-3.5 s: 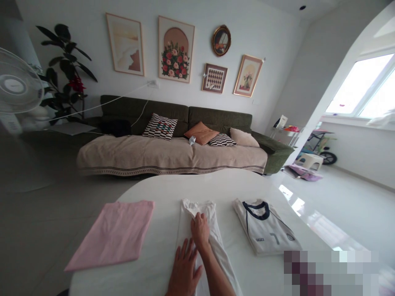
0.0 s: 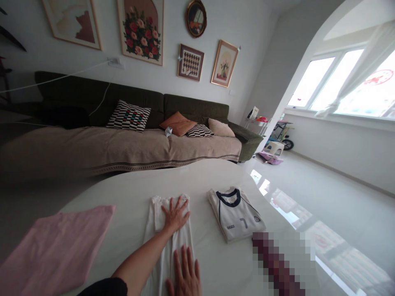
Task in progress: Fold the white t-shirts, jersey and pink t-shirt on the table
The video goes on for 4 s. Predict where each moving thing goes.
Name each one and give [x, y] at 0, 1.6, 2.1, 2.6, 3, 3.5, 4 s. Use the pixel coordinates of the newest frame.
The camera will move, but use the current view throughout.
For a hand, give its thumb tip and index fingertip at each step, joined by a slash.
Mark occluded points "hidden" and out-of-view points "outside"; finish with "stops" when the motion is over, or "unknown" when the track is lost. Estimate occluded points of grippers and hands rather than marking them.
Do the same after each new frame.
white printed t-shirt: [171, 251] [171, 251] [171, 251] outside [170, 268] stops
left hand: [189, 213]/[188, 201] outside unknown
right hand: [168, 278]/[175, 252] outside/[176, 293] unknown

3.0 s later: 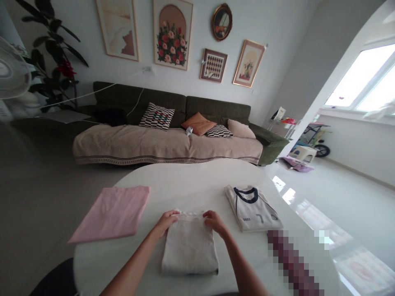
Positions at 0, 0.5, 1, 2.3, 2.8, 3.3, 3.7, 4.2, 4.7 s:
white printed t-shirt: [190, 244] [189, 243] [190, 242] [190, 253] [195, 220] [197, 234] [201, 232] [203, 243] [204, 241]
left hand: [181, 215]/[181, 215] [183, 209]/[183, 210] [192, 207]/[192, 206] [171, 228]/[176, 217] [178, 206]/[181, 197] [173, 271]/[187, 254] [188, 220]/[195, 215] [207, 290]/[211, 282] [197, 250]/[196, 231]
right hand: [200, 218]/[201, 217] [200, 213]/[201, 211] [197, 212]/[199, 209] [206, 226]/[205, 221] [216, 204]/[215, 197] [222, 268]/[214, 258] [168, 271]/[166, 252] [224, 240]/[217, 233] [209, 245]/[215, 229]

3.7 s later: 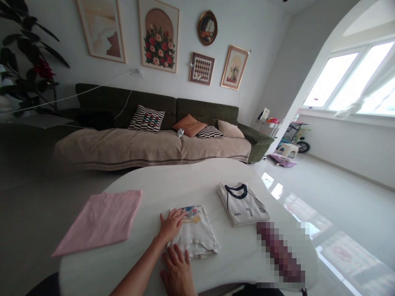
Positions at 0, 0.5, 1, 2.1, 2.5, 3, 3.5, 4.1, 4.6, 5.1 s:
white printed t-shirt: [194, 231] [196, 241] [198, 239] [225, 221] [247, 201] [242, 201] stops
pink t-shirt: [103, 220] [103, 220] [103, 220] [103, 220] [103, 220] [103, 220] [103, 219] [180, 257] [181, 248] [181, 239]
left hand: [181, 221]/[188, 214] [201, 286]/[205, 278] [191, 248]/[189, 230] [214, 222]/[207, 204] [240, 206]/[232, 194] [217, 221]/[214, 209] [126, 221]/[124, 219] [167, 242]/[176, 228] unknown
right hand: [162, 272]/[159, 254] [216, 235]/[209, 230] [202, 242]/[207, 227] [241, 220]/[242, 218] [260, 200]/[260, 199] [235, 212]/[236, 202] [224, 248]/[224, 240] [200, 251]/[194, 233] [194, 259]/[188, 261] unknown

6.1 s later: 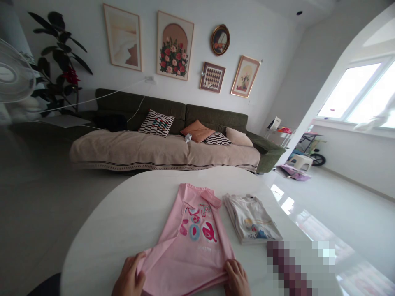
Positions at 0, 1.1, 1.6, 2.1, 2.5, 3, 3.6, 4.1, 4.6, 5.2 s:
pink t-shirt: [190, 240] [191, 240] [186, 236] [167, 242] [166, 242] [173, 243] stops
left hand: [140, 270]/[146, 255] [183, 217]/[188, 211] [174, 209]/[176, 198] [158, 227]/[158, 214] [160, 227]/[158, 214] [159, 227]/[158, 214] [160, 228]/[158, 215] [174, 210]/[175, 202] [141, 194]/[138, 191] unknown

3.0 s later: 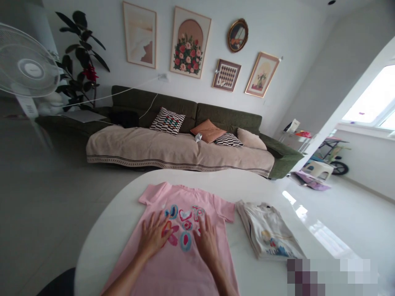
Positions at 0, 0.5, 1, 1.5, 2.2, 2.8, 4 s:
left hand: [170, 230]/[169, 216] [171, 232]/[169, 218] [185, 214]/[185, 205] [151, 193]/[149, 189] unknown
right hand: [199, 230]/[202, 218] [218, 239]/[223, 227] [208, 250]/[210, 234] stops

